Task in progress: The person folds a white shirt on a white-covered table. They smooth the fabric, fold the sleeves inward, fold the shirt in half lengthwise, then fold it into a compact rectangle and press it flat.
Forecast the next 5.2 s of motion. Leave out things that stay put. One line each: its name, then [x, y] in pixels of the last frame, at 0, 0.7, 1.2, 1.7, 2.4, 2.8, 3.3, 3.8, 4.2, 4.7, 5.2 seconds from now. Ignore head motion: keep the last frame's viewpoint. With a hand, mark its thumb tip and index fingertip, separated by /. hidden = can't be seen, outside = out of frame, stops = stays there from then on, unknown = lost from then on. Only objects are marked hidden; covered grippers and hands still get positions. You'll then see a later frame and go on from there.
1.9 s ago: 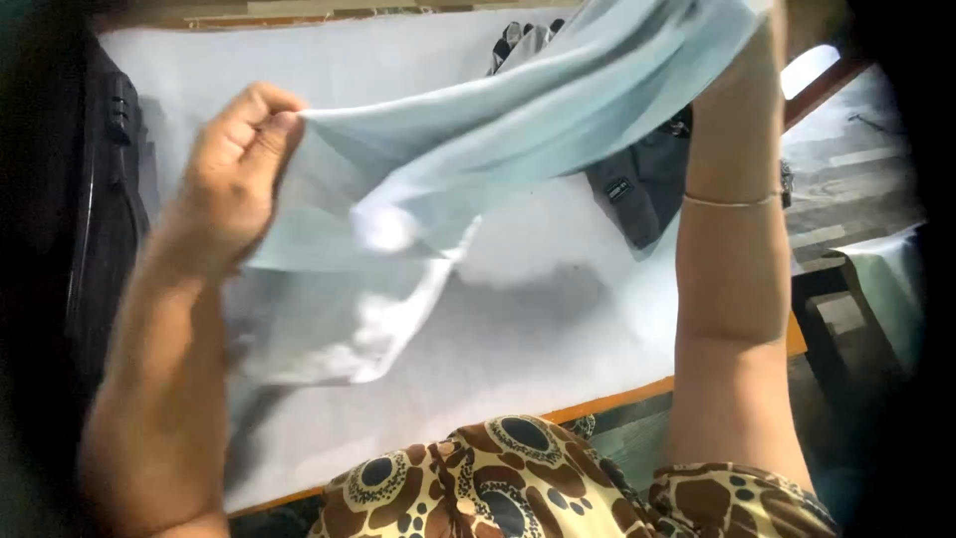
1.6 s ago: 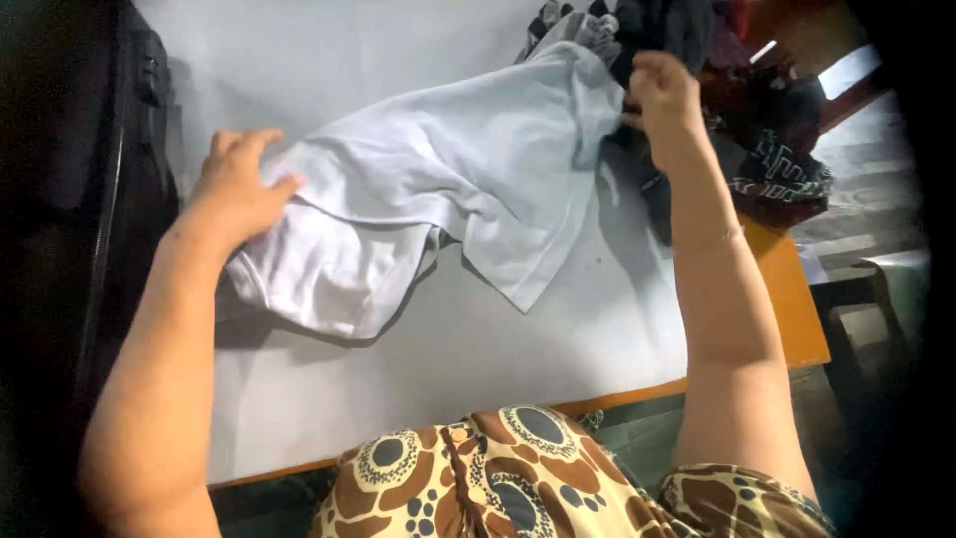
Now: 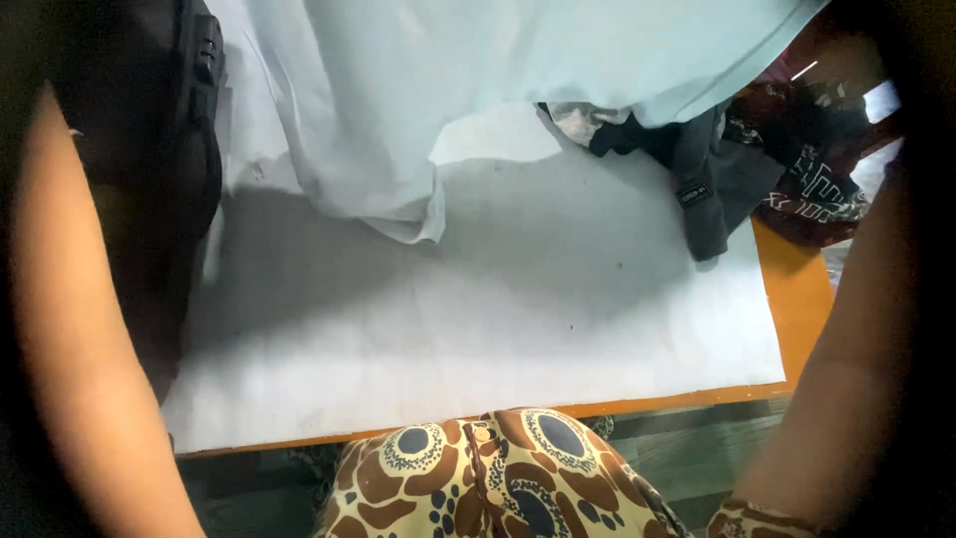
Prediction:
white T-shirt: hidden [453, 209] [452, 234] [458, 257] [461, 257] [452, 250] [437, 158] [486, 58] [461, 158] [473, 192] [464, 193]

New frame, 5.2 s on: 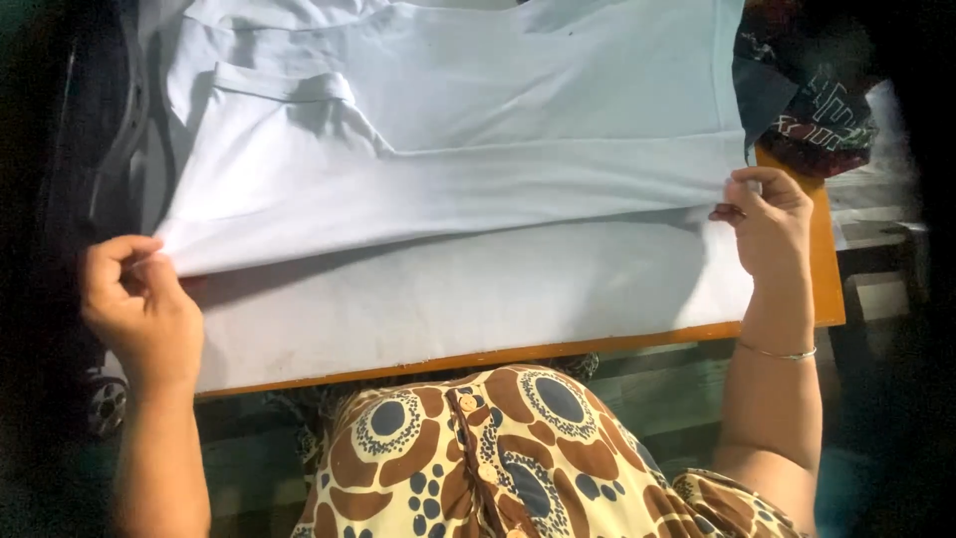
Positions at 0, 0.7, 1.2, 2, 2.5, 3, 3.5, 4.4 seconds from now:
white T-shirt: [463, 120] [465, 148] [456, 152] [455, 153] [449, 148] [454, 143] [445, 139] [440, 150]
left hand: [159, 271]/[164, 263] [174, 289]/[182, 286] [178, 312]/[186, 300] [364, 226]/[343, 166] [266, 155]/[267, 98] [244, 125]/[243, 87] [363, 218]/[356, 148] [320, 238]/[299, 168]
right hand: [730, 185]/[734, 178] [724, 217]/[725, 209] [725, 230]/[723, 224] [677, 193]/[669, 186] [584, 140]/[564, 128] [355, 130]/[338, 110] [410, 276]/[390, 210] [569, 229]/[573, 183]

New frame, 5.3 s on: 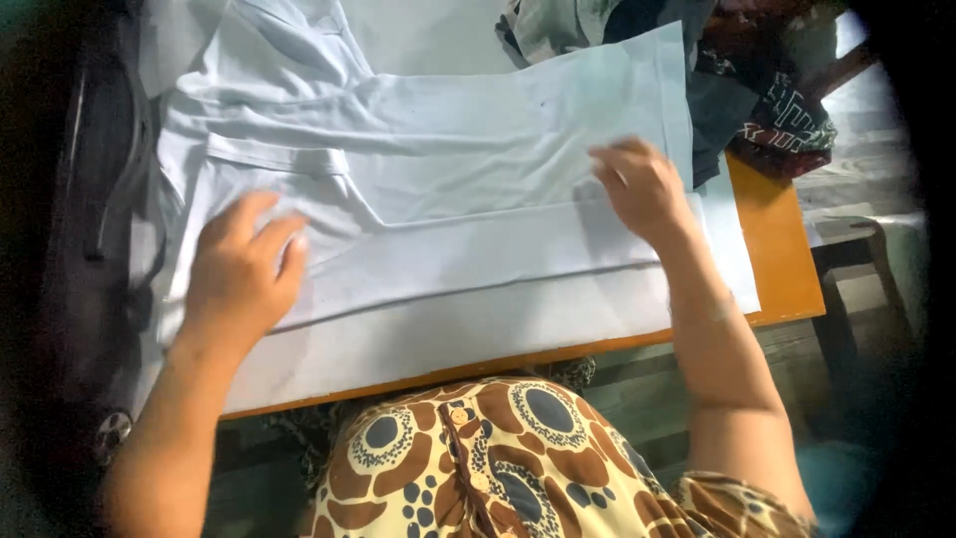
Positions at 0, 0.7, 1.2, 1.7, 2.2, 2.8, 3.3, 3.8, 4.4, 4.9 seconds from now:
white T-shirt: [433, 182] [419, 169] [419, 167] [422, 169] [422, 173] [420, 172] [424, 169] [422, 168] [420, 174] [431, 176]
left hand: [299, 245]/[301, 225] [336, 153]/[340, 130] [335, 150]/[339, 129] [359, 162]/[359, 123] [361, 163]/[358, 121] [358, 162]/[358, 120] [359, 157]/[357, 116] [359, 157]/[358, 113] [356, 162]/[354, 118] [326, 145]/[317, 102]
right hand: [598, 172]/[594, 155] [547, 60]/[547, 60] [830, 29]/[833, 14] [521, 49]/[518, 46] [406, 87]/[408, 84] outside [396, 90]/[397, 84] outside outside [358, 54]/[342, 7]

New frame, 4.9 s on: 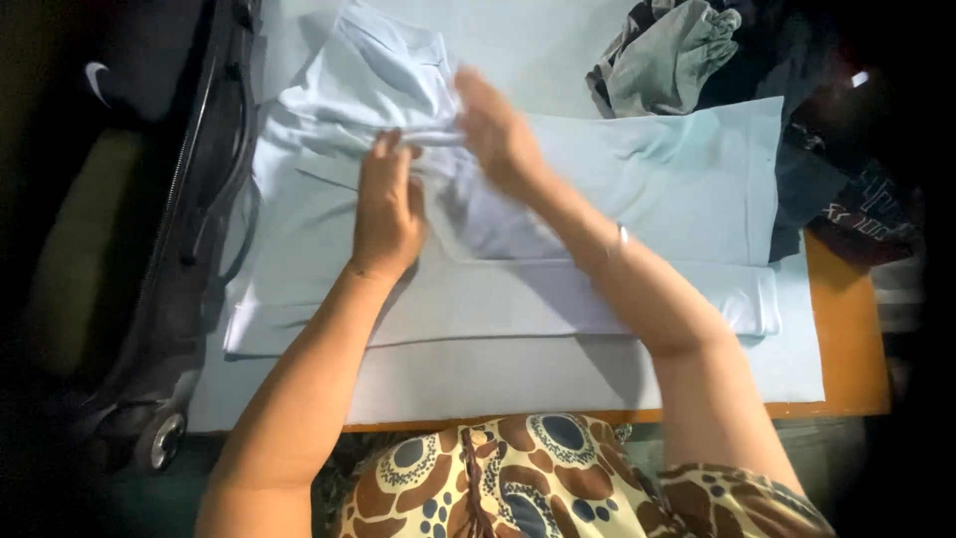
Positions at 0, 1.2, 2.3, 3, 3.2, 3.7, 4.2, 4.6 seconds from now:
white T-shirt: [508, 227] [507, 244] [517, 258] [509, 257] [508, 265] [511, 259] [510, 251] [515, 244]
left hand: [424, 189]/[425, 152] [373, 145]/[369, 114] [311, 195]/[327, 163] [351, 303]/[355, 277] [329, 293]/[341, 260] [349, 217]/[341, 212] [374, 185]/[358, 141] [312, 256]/[310, 212]
right hand: [465, 115]/[460, 74] [752, 204]/[740, 183] [764, 223]/[759, 215] [602, 215]/[586, 189] [465, 240]/[439, 213] [506, 220]/[481, 198] [660, 196]/[667, 159] [754, 271]/[736, 245]

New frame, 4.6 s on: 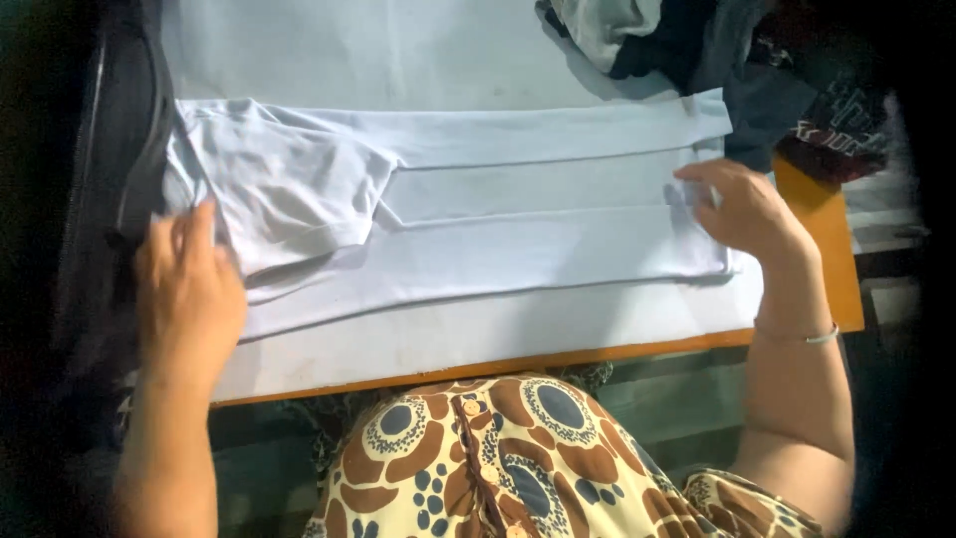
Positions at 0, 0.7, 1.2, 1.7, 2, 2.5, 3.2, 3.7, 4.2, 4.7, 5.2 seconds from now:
white T-shirt: [456, 202] [452, 212] [453, 223] [451, 234] [465, 217] [455, 233] [449, 234] [442, 214] [437, 181] [433, 185] [434, 198]
left hand: [227, 250]/[213, 201] [204, 292]/[177, 245] [152, 319]/[180, 316] [203, 300]/[221, 303] [199, 206]/[214, 219] [199, 322]/[206, 332] [225, 255]/[236, 227] [231, 145]/[241, 140] [247, 197]/[240, 175] [210, 315]/[163, 277] [146, 323]/[150, 317]
right hand: [700, 195]/[681, 170] [712, 240]/[715, 201] [732, 224]/[726, 195] [723, 226]/[720, 200] [723, 221]/[723, 196] [726, 240]/[724, 210] [732, 167]/[723, 146] [651, 104]/[653, 90] [690, 139]/[685, 112] [702, 242]/[715, 226] [697, 244]/[719, 208]

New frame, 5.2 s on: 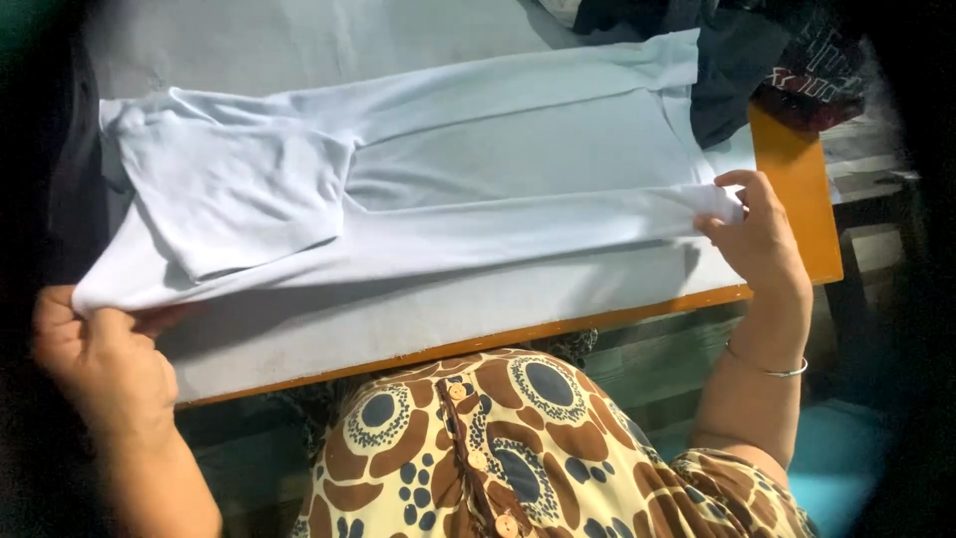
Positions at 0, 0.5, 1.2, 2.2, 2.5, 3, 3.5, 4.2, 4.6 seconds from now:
white T-shirt: [418, 172] [439, 172] [428, 167] [432, 170] [434, 163] [433, 163] [434, 163] [441, 170] [449, 174]
left hand: [118, 305]/[121, 298] [196, 276]/[189, 291] [188, 294]/[196, 315] [259, 220]/[251, 184] [366, 140]/[354, 86] [336, 257]/[333, 197] [195, 334]/[207, 271] [188, 335]/[202, 294] [197, 334]/[193, 292]
right hand: [695, 219]/[718, 181] [461, 224]/[448, 209] [349, 32]/[358, 49] [705, 209]/[737, 187] [690, 216]/[718, 189] [699, 221]/[733, 177] [709, 220]/[715, 199] [311, 171]/[286, 132] [318, 173]/[297, 129]

